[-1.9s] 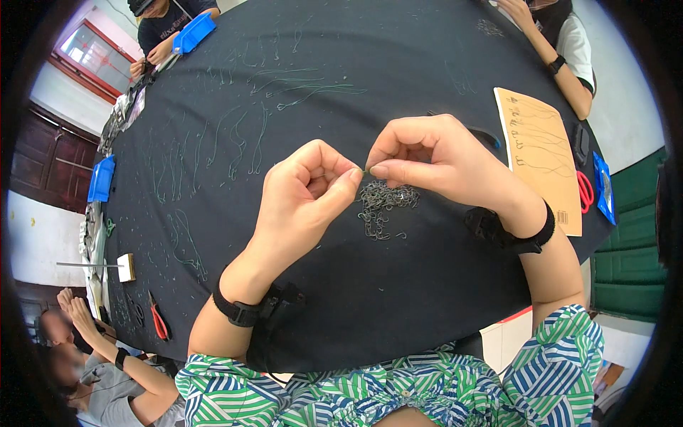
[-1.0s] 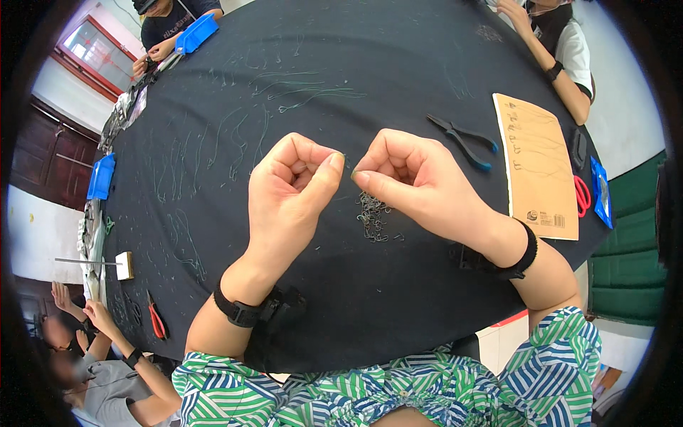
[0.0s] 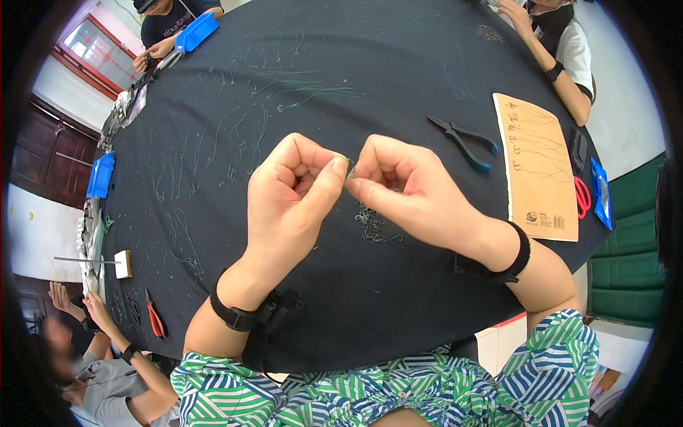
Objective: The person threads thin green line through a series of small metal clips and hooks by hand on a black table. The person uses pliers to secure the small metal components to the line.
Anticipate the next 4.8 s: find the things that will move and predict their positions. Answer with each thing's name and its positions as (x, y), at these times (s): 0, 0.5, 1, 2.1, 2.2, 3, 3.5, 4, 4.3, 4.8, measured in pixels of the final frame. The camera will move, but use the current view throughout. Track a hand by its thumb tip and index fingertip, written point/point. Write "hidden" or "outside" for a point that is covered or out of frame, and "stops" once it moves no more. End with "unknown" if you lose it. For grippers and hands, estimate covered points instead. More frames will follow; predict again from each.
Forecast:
green line with tied hook: (349, 171) (351, 168) (364, 169) (365, 169) (361, 169) (361, 164) (353, 162) (362, 164) (351, 158) (363, 163)
left hand: (338, 161)/(333, 168) (345, 167)/(335, 171) (355, 178)/(343, 183) (353, 182)/(342, 182) (349, 175)/(340, 177) (350, 174)/(340, 176) (344, 163)/(340, 169) (348, 172)/(341, 177) (340, 161)/(337, 166) (353, 173)/(342, 174)
right hand: (354, 187)/(366, 191) (372, 179)/(370, 171) (367, 156)/(371, 158) (372, 153)/(373, 152) (361, 172)/(366, 177) (368, 156)/(370, 152) (361, 184)/(362, 176) (364, 153)/(365, 154) (359, 189)/(364, 186) (372, 149)/(374, 144)

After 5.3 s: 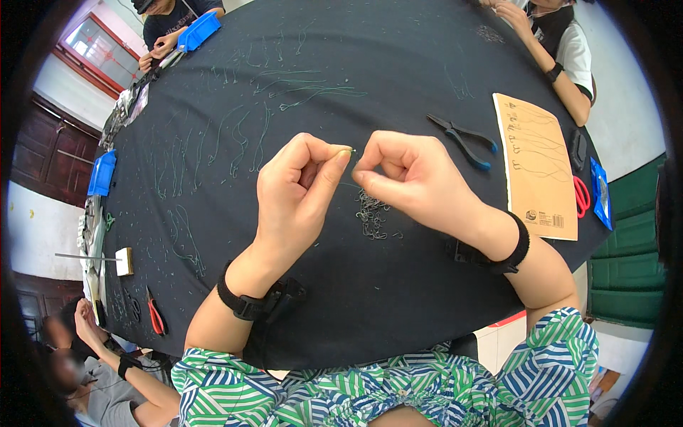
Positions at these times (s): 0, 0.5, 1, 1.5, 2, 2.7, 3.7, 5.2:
blue-handled pliers: (461, 137) (461, 137) (461, 137) (461, 137) (461, 137) (417, 125) (375, 148) (466, 115)
green line with tied hook: (354, 154) (365, 163) (354, 155) (317, 141) (319, 139) (338, 136) (327, 134) (292, 127)
left hand: (343, 156)/(338, 163) (354, 168)/(347, 170) (343, 154)/(342, 157) (304, 133)/(314, 134) (306, 136)/(316, 142) (329, 137)/(330, 138) (322, 133)/(318, 141) (286, 126)/(292, 130)
right hand: (361, 176)/(366, 178) (371, 148)/(373, 145) (351, 178)/(361, 185) (358, 247)/(361, 242) (454, 139)/(460, 123) (443, 145)/(454, 137) (407, 180)/(422, 157) (481, 139)/(498, 128)

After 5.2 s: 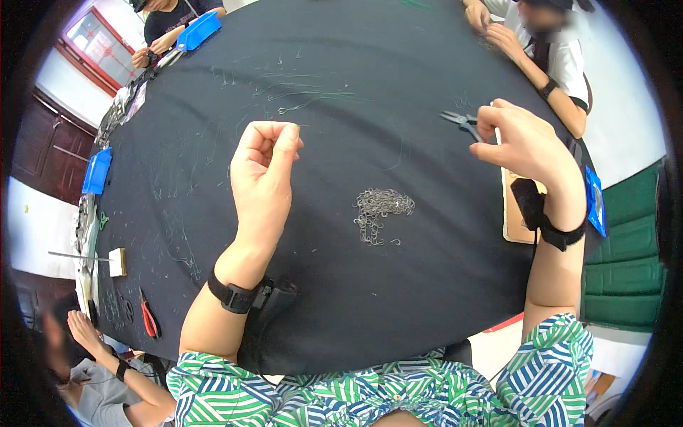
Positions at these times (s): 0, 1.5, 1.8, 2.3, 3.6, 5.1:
blue-handled pliers: (468, 125) hidden hidden (440, 150) stops
green line with tied hook: (299, 130) (372, 167) (372, 166) (390, 151) (454, 185) (382, 160)
left hand: (293, 129)/(298, 133) (360, 174)/(359, 163) (358, 172)/(356, 173) (383, 150)/(383, 151) (442, 183)/(442, 185) (365, 168)/(363, 162)
right hand: (482, 148)/(499, 138) (386, 172)/(388, 173) (396, 169)/(399, 161) (453, 89)/(463, 104) (505, 120)/(507, 138) (399, 170)/(390, 144)

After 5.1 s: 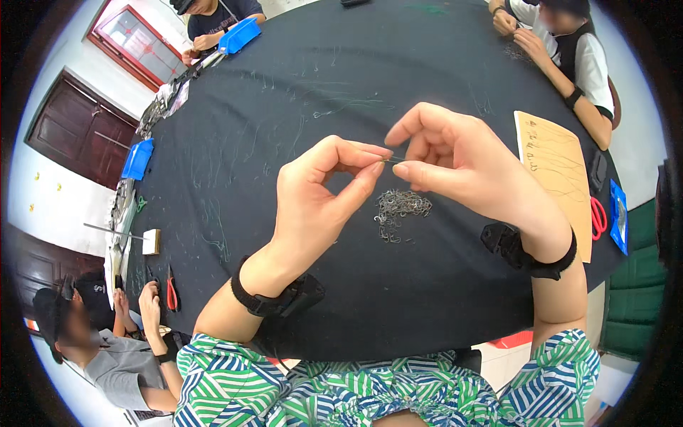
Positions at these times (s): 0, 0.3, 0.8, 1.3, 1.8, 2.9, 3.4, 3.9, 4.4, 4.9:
green line with tied hook: (391, 160) (385, 160) (384, 162) (382, 186) (197, 229) hidden hidden hidden hidden hidden
left hand: (375, 167)/(373, 161) (371, 171)/(372, 162) (373, 165)/(371, 156) (368, 197)/(362, 193) (191, 231)/(187, 233) (169, 252)/(170, 258) (369, 333)/(382, 307) (408, 314)/(415, 315) (409, 307)/(414, 312) (412, 307)/(417, 310)
right hand: (404, 169)/(398, 145) (406, 166)/(407, 150) (405, 163)/(404, 156) (408, 187)/(412, 180) (414, 211)/(422, 206) (464, 166)/(471, 162) (496, 118)/(492, 111) (482, 121)/(476, 114) (477, 131)/(479, 126) (484, 129)/(485, 126)

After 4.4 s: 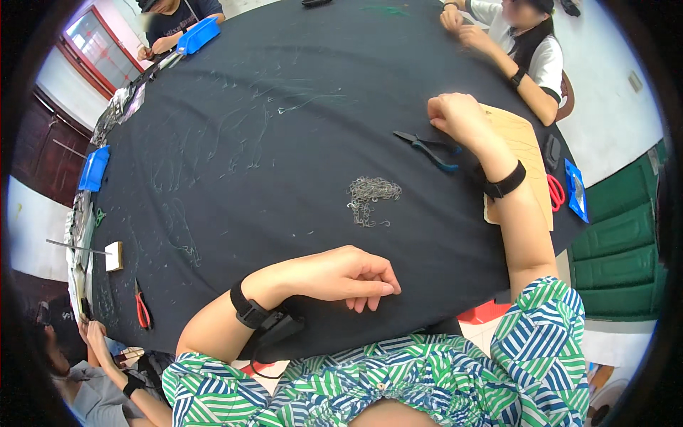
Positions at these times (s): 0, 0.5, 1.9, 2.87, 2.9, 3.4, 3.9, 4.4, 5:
thin green line: hidden hidden (437, 101) (390, 145) (382, 149) (361, 195) (353, 192) (317, 209) (352, 170)
left hand: (391, 288)/(395, 293) (394, 287)/(398, 291) (391, 294)/(398, 297) (357, 213)/(367, 210) (346, 198)/(356, 191) (350, 205)/(354, 177) (342, 200)/(339, 200) (267, 248)/(259, 241) (342, 164)/(358, 169)
right hand: (435, 121)/(437, 117) (442, 120)/(443, 117) (441, 122)/(444, 121) (401, 140)/(404, 138) (392, 151)/(395, 150) (373, 194)/(378, 187) (361, 187)/(369, 181) (383, 172)/(389, 172) (367, 170)/(374, 172)

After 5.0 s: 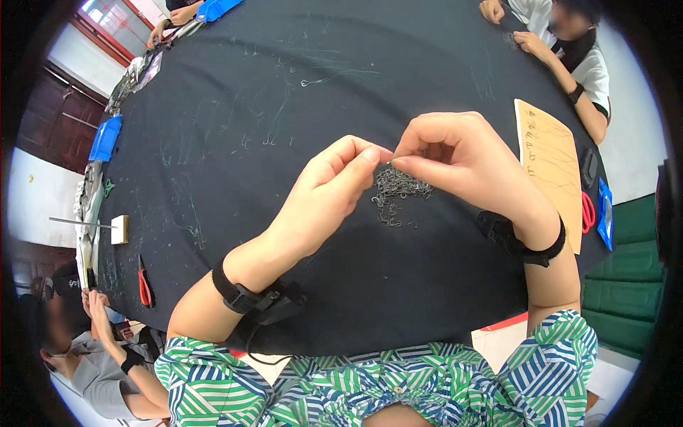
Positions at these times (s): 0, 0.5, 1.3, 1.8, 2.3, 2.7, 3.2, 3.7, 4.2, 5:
thin green line: (386, 161) (376, 175) (376, 170) (373, 164) (374, 166) (375, 164) (376, 169) (380, 173) (379, 174) (380, 179)
small metal hook: hidden hidden (410, 182) (379, 169) (378, 161) (383, 155) (387, 163) (386, 178) (383, 173) (382, 181)
left hand: (375, 154)/(392, 161) (374, 172)/(370, 179) (370, 167)/(371, 174) (362, 161)/(368, 171) (369, 160)/(377, 173) (367, 161)/(375, 174) (367, 163)/(373, 178) (373, 171)/(376, 184) stops
right hand: (404, 164)/(411, 167) (411, 173)/(420, 168) (420, 182)/(423, 176) (395, 170)/(389, 166) (391, 164)/(386, 156) (400, 157)/(403, 147) (405, 164)/(409, 160) (405, 181)/(409, 179) (396, 177)/(402, 174) (392, 191)/(385, 169)

